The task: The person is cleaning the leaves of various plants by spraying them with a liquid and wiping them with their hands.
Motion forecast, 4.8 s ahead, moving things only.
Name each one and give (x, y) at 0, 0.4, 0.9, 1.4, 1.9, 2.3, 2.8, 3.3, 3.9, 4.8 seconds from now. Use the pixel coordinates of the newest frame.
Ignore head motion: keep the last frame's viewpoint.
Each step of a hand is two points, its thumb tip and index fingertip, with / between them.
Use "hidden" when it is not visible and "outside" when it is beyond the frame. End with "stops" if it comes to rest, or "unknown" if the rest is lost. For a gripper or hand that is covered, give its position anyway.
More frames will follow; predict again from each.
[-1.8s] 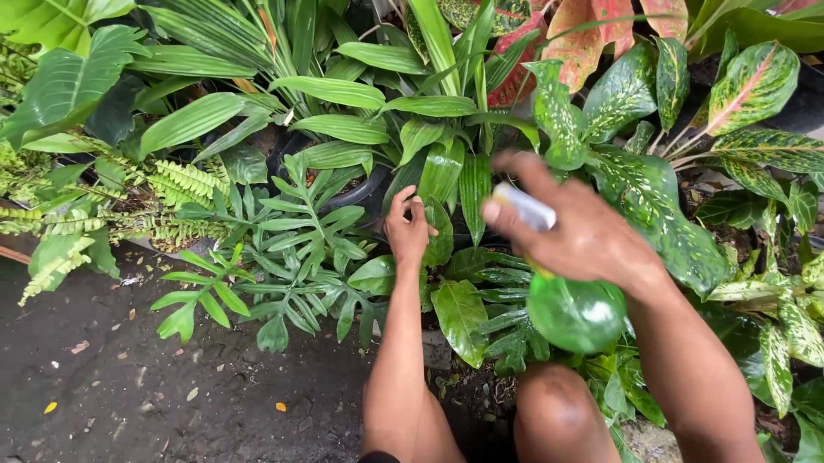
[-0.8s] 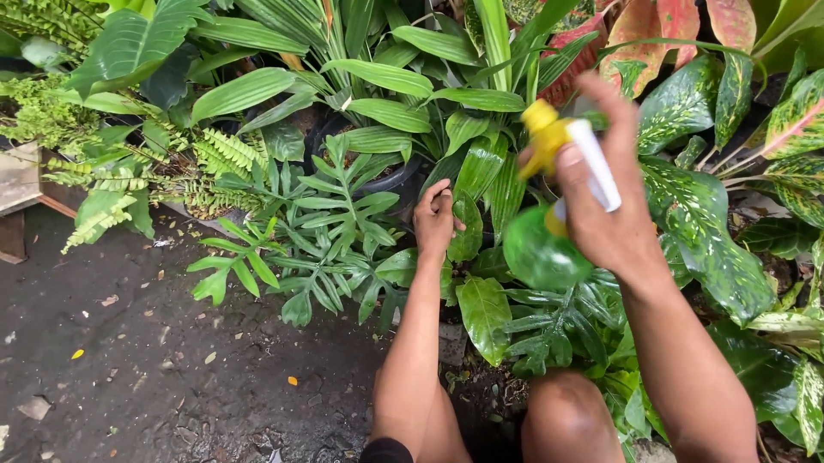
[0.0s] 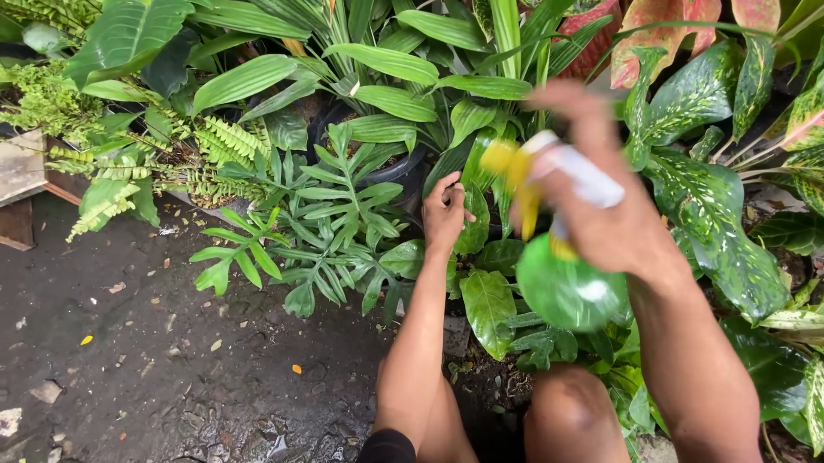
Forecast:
green spray bottle with yellow and white trigger head: (564, 242) (562, 212) (564, 233) (606, 267) (673, 278) (700, 231) (550, 204) (527, 214) (530, 285) (507, 312)
left hand: (461, 187)/(457, 172) (463, 188)/(458, 173) (462, 190)/(456, 172) (461, 189)/(456, 171) (459, 189)/(454, 171) (459, 188)/(455, 171) (457, 187)/(458, 173) (460, 187)/(460, 173) (455, 191)/(455, 176) (465, 203)/(462, 183)
right hand: (533, 186)/(520, 133) (551, 171)/(559, 98) (557, 186)/(557, 116) (613, 193)/(582, 136) (802, 200)/(696, 139) (735, 166)/outside (556, 136)/(576, 96) (529, 143)/(544, 104) (473, 219)/(484, 171) (501, 303)/(499, 263)

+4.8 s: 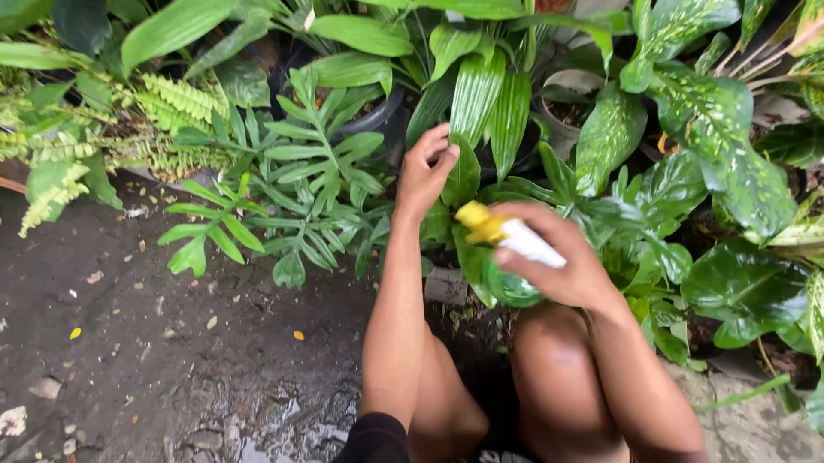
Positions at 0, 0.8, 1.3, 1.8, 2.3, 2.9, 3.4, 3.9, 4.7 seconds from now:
green spray bottle with yellow and white trigger head: (511, 261) (486, 270) (563, 216) (537, 156) (510, 175) (494, 175) stops
long ribbed green leaf: (475, 98) (475, 98) (475, 98) (475, 98) (469, 103) (465, 125) (474, 117) (484, 94) (481, 115)
left hand: (453, 146)/(448, 124) (450, 151)/(445, 129) (444, 146)/(440, 128) (441, 144)/(439, 129) (456, 140)/(452, 130) (433, 132)/(444, 120) (464, 130)/(449, 109) (470, 131)/(466, 118) (460, 119)/(468, 128)
right hand: (504, 253)/(499, 209) (499, 277)/(500, 263) (569, 210)/(583, 207) (541, 173)/(548, 164) (516, 182)/(526, 172) (505, 158)/(453, 126) (496, 141)/(492, 127) (482, 110)/(480, 131) (455, 199)/(457, 196)

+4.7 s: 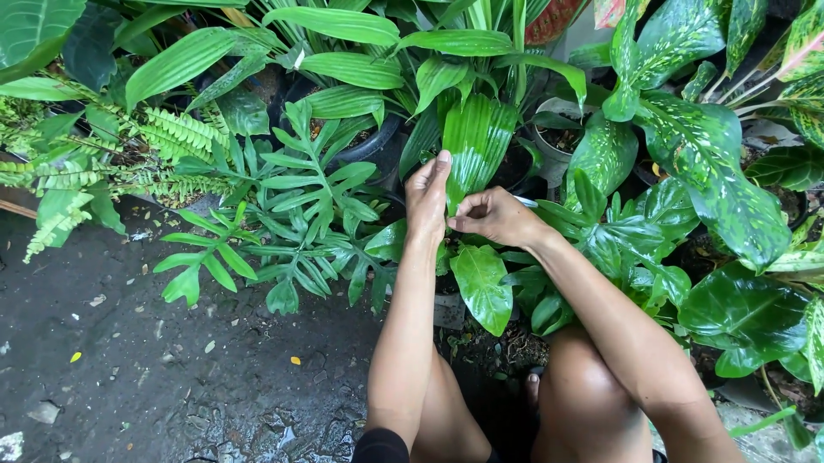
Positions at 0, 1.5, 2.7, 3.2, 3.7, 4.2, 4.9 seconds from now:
long ribbed green leaf: (469, 147) (461, 138) (457, 141) (453, 134) (448, 138) (454, 138) (455, 142)
left hand: (448, 150)/(457, 159) (445, 168)/(445, 164) (451, 170)/(450, 170) (443, 165)/(450, 170) (444, 160)/(453, 164) (460, 180)/(448, 164) (441, 189)/(436, 179)
right hand: (446, 227)/(449, 223) (457, 160)/(465, 166) (457, 113)/(461, 121) (452, 163)/(456, 159) (461, 108)/(466, 144) (451, 143)/(454, 142) (476, 82)/(457, 112)

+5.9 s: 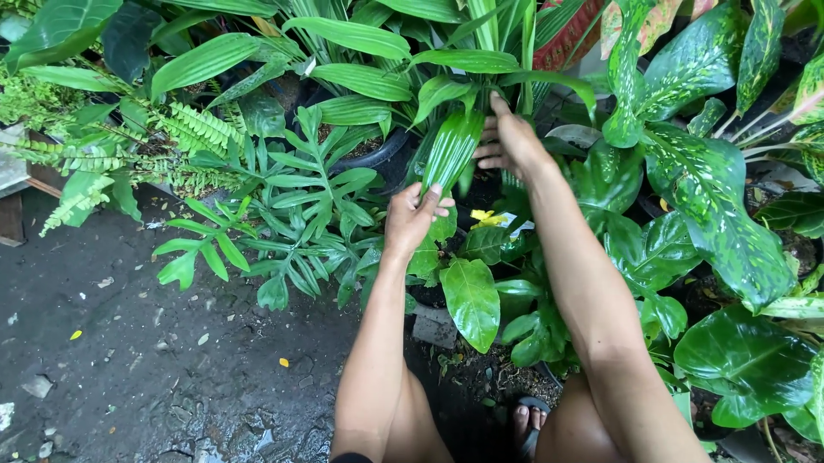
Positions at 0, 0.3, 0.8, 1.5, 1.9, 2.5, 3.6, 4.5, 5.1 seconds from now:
long ribbed green leaf: hidden (513, 163) (500, 155) (498, 152) (485, 149) (491, 154) (486, 151) (482, 160) (490, 157)
left hand: (439, 188)/(442, 189) (405, 170)/(393, 152) (496, 187)/(473, 173) (485, 192)/(486, 188) (471, 194)/(473, 183) (475, 190)/(479, 192) (466, 186)/(470, 178) (463, 195)/(460, 182) (472, 191)/(477, 195)
right hand: (496, 99)/(478, 123) (509, 122)/(533, 113) (512, 125)/(506, 131) (491, 137)/(492, 146) (463, 158)/(469, 162) (470, 149)/(478, 148) (464, 209)/(460, 197) (472, 220)/(467, 188) (485, 166)/(490, 168)

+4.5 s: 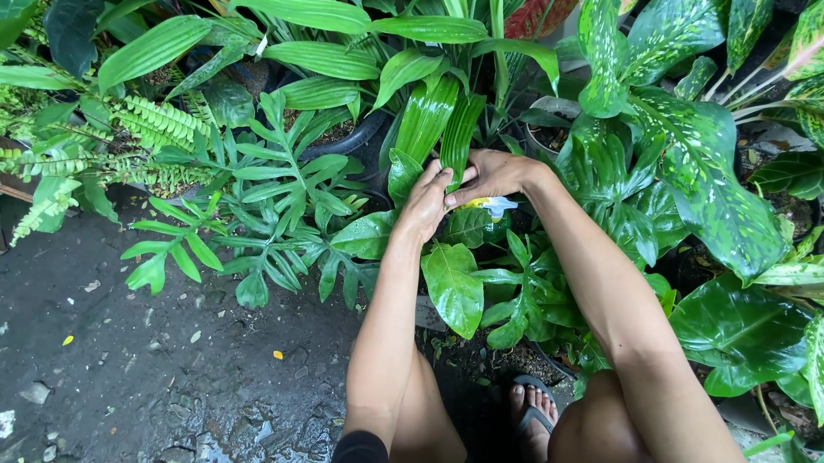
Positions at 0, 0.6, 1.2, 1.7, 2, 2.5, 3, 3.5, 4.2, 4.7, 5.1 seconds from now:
long ribbed green leaf: (460, 139) (466, 135) (466, 145) (467, 161) (470, 158) (465, 155) (462, 154) (462, 157) (466, 160) (457, 155) (449, 150)
left hand: (443, 177)/(440, 163) (449, 172)/(456, 176) (452, 187)/(457, 198) (451, 195)/(457, 206) (450, 198)/(455, 209) (445, 195)/(451, 206) (444, 194)/(451, 205) (442, 197)/(448, 210) (442, 199)/(446, 211) (432, 193)/(436, 204) (438, 190)/(437, 200)
right hand: (452, 203)/(447, 169) (463, 145)/(469, 147) (483, 99)/(480, 112) (460, 113)/(466, 125) (487, 97)/(484, 114) (456, 136)/(465, 140) (454, 127)/(461, 137) (472, 104)/(473, 120) (487, 98)/(483, 121) (467, 112)/(473, 126) (456, 155)/(454, 144)

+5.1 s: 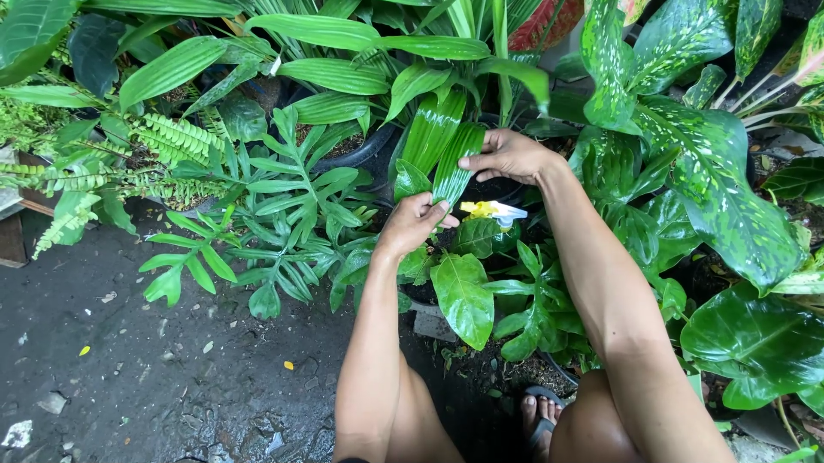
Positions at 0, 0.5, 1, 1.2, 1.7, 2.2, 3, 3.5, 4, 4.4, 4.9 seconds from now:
long ribbed green leaf: (457, 163) (463, 148) (484, 131) (468, 140) (462, 145) (466, 146) (470, 149) (478, 155) (467, 153) (468, 151) (463, 141)
left hand: (446, 203)/(445, 212) (449, 194)/(452, 202) (433, 187)/(442, 191) (450, 183)/(446, 179) (443, 177)/(456, 188) (455, 192)/(456, 199) (458, 202)/(459, 204) (458, 215)/(460, 214) (452, 198)/(454, 206) (460, 195)/(461, 210) (435, 183)/(435, 170)
right hand: (464, 168)/(462, 156) (465, 147)/(463, 147) (489, 102)/(481, 120) (475, 125)/(472, 138) (458, 172)/(456, 167) (476, 127)/(478, 138) (474, 144)/(475, 142) (493, 105)/(489, 119) (472, 150)/(471, 147) (468, 159)/(471, 168) (487, 227)/(473, 202)

